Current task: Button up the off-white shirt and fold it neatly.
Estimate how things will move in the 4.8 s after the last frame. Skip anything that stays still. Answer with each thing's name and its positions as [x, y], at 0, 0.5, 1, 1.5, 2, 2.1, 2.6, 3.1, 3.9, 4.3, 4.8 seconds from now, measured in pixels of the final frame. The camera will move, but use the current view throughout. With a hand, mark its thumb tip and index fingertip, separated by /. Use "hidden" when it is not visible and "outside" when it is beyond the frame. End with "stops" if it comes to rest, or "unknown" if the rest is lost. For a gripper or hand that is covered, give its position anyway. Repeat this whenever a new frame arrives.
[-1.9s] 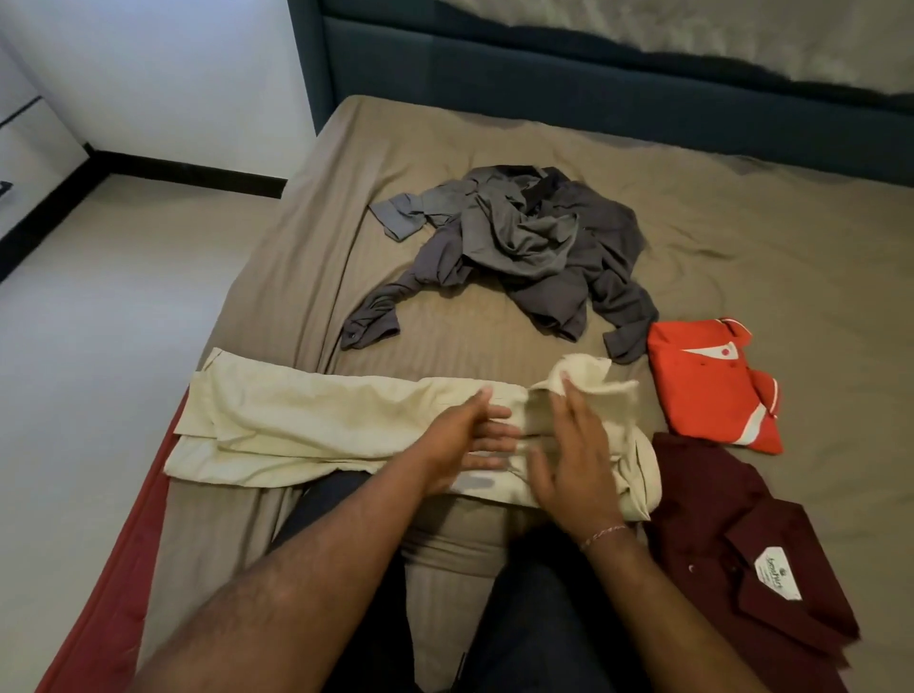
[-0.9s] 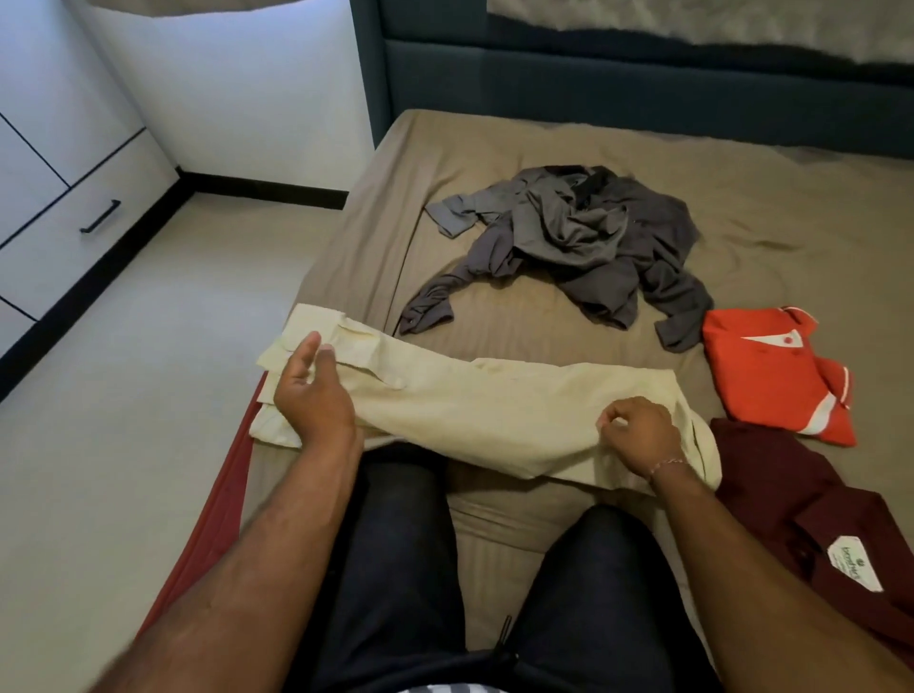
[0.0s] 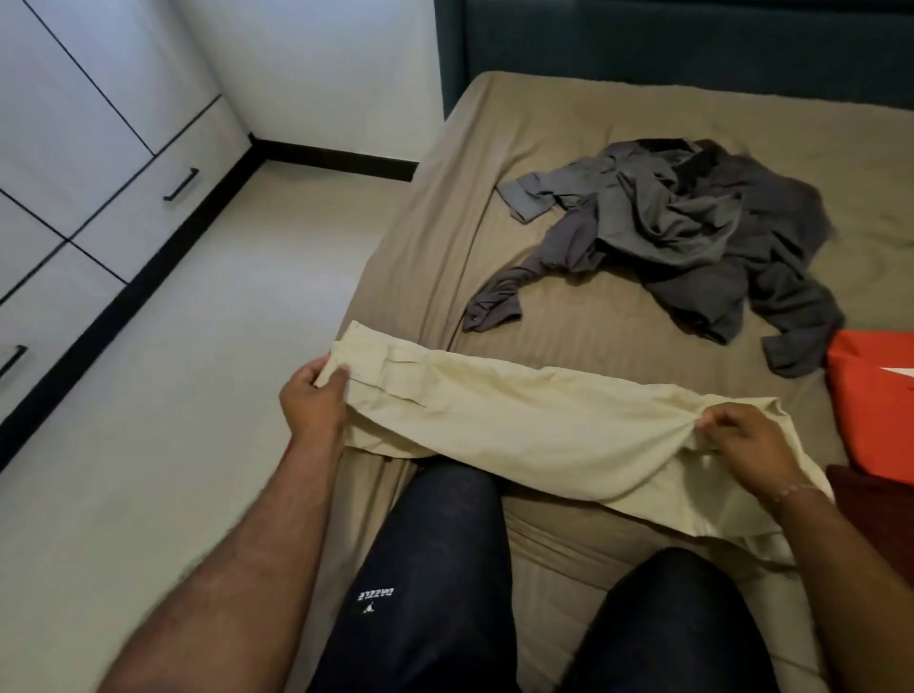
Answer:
off-white button-up shirt: [564, 432] [578, 428] [589, 436] [644, 439] [638, 440] [636, 441] [592, 433] [596, 432] [633, 392] [607, 445] [692, 444]
left hand: [345, 370]/[336, 362] [347, 409]/[324, 402] [362, 402]/[365, 396] [491, 428]/[496, 378] [480, 399]/[473, 393] [501, 391]/[496, 380] [535, 375]/[521, 359] [611, 417]/[602, 391] [641, 472]/[666, 445] [554, 443]/[530, 427] [739, 426]/[744, 399]
right hand: [704, 429]/[700, 437] [548, 414]/[557, 386] [384, 405]/[405, 378] [518, 364]/[492, 368] [512, 428]/[517, 395] [514, 416]/[528, 384] [539, 379]/[510, 374] [690, 448]/[696, 446] [744, 434]/[678, 409] [645, 475]/[643, 464] [766, 487]/[792, 442]

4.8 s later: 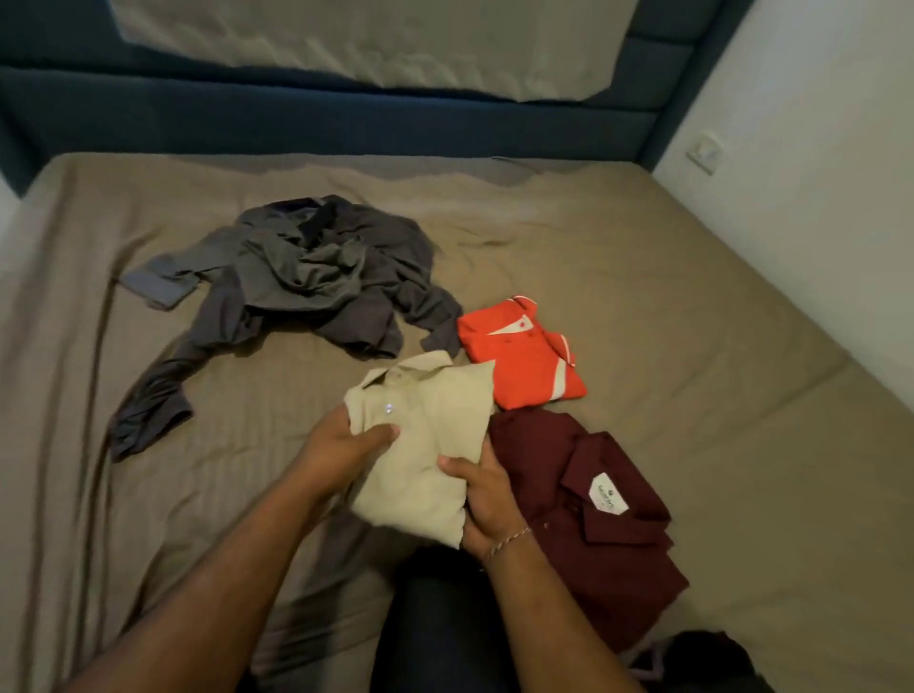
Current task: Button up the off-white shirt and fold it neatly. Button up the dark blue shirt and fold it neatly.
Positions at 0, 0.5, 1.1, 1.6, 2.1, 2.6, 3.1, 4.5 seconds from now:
off-white button-up shirt: [418, 446] [687, 378] [630, 407] stops
dark blue and grey gradient shirt: [293, 264] [293, 264] [293, 264] [305, 257] [294, 301] [267, 337] [259, 416] [206, 534]
left hand: [394, 429]/[392, 406] [584, 331]/[579, 305] [393, 357]/[393, 350] [277, 341]/[279, 335] [282, 360]/[284, 362] [257, 464]/[254, 471] [186, 522]/[245, 528] [71, 624]/[90, 573]
right hand: [431, 467]/[441, 420] [684, 415]/[701, 408] [423, 387]/[438, 350] [325, 332]/[321, 307] [272, 478]/[254, 464] [307, 418]/[327, 391] [236, 516]/[216, 537] [210, 472]/[193, 461]

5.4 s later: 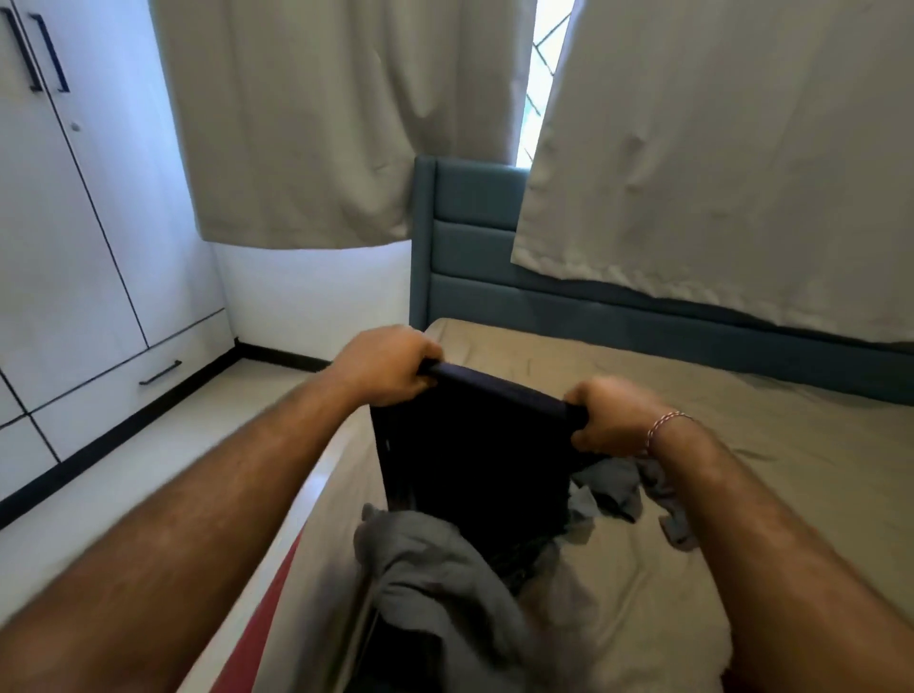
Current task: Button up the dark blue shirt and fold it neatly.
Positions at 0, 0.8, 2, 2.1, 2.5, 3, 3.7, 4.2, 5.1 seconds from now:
dark blue and grey gradient shirt: [471, 493] [476, 356] [511, 473] [502, 473] [462, 465] [456, 470] [445, 464] [458, 419] [595, 263]
left hand: [432, 379]/[433, 376] [368, 212]/[361, 200] [527, 332]/[546, 345] [516, 340]/[525, 341] [472, 390]/[505, 394] [383, 310]/[387, 325] [307, 319]/[329, 304] [329, 245]/[331, 238] outside
right hand: [578, 443]/[584, 432] [633, 334]/[639, 323] [512, 373]/[505, 365] [554, 359]/[530, 361] [511, 399]/[489, 352] [503, 460]/[519, 435] [596, 402]/[590, 374] [583, 350]/[580, 341] outside

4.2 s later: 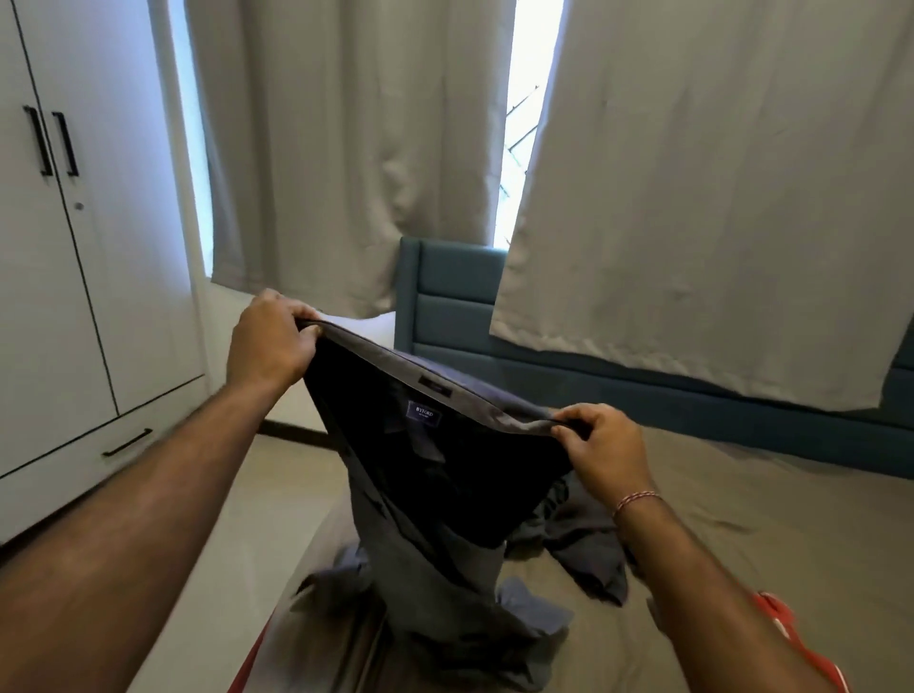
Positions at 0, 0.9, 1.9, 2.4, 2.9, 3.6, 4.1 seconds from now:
dark blue and grey gradient shirt: [436, 500] [557, 359] [474, 667] [466, 666] stops
left hand: [315, 329]/[318, 323] [375, 136]/[385, 133] outside outside outside outside outside
right hand: [556, 429]/[553, 420] [840, 148]/[811, 150] outside outside outside outside outside

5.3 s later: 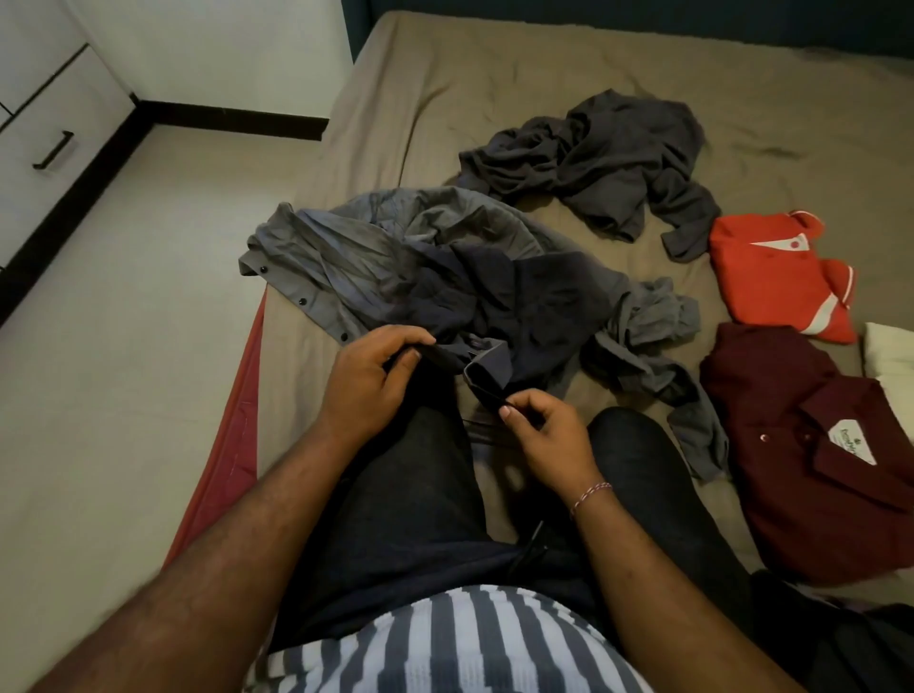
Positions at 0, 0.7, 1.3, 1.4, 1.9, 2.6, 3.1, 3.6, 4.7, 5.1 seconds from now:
dark blue and grey gradient shirt: [478, 297] [466, 325] [446, 335] [448, 336] [450, 334] [455, 334] [462, 336] [463, 336] [479, 324] [485, 333]
left hand: [411, 349]/[428, 336] [405, 381]/[421, 365] [454, 425]/[451, 395] [459, 424]/[455, 397] [462, 428]/[456, 405] [465, 423]/[463, 409] [465, 425]/[474, 417] [457, 422]/[480, 422] [453, 368]/[466, 354] [408, 354]/[412, 329]
right hand: [503, 412]/[502, 414] [541, 397]/[531, 402] [481, 438]/[482, 431] [477, 441]/[483, 435] [489, 439]/[481, 420] [482, 434]/[484, 407] [470, 430]/[472, 409] [475, 434]/[476, 417] [553, 380]/[554, 405] [598, 396]/[609, 406]

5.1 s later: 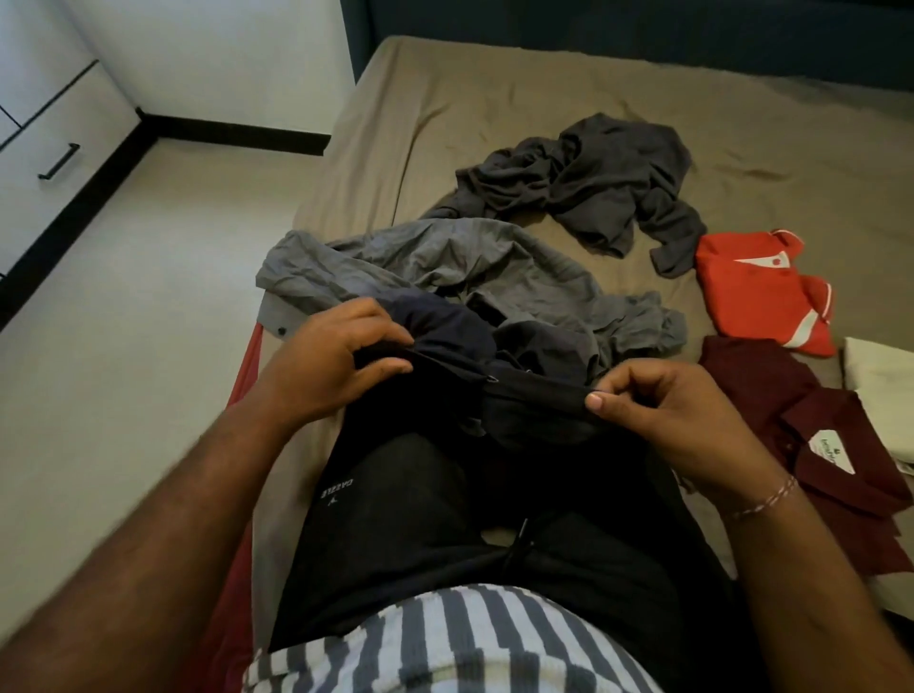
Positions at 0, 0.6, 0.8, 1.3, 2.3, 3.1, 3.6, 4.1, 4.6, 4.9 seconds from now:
dark blue and grey gradient shirt: [478, 343] [488, 339] [488, 323] [488, 326] [472, 323] [478, 322] [494, 340] [479, 353] [475, 337] [480, 334]
left hand: [406, 362]/[409, 338] [385, 330]/[397, 298] [367, 232]/[375, 202] [459, 290]/[454, 272] [500, 347]/[490, 344] [512, 358]/[506, 346] [498, 389]/[505, 362] [402, 323]/[402, 309] [330, 261]/[330, 238] [393, 260]/[386, 235]
right hand: [585, 403]/[595, 412] [673, 323]/[625, 324] [624, 293]/[602, 291] [560, 324]/[550, 320] [514, 348]/[512, 335] [531, 355]/[528, 339] [535, 360]/[533, 374] [565, 407]/[575, 403] [618, 334]/[598, 326] [611, 315]/[589, 323]

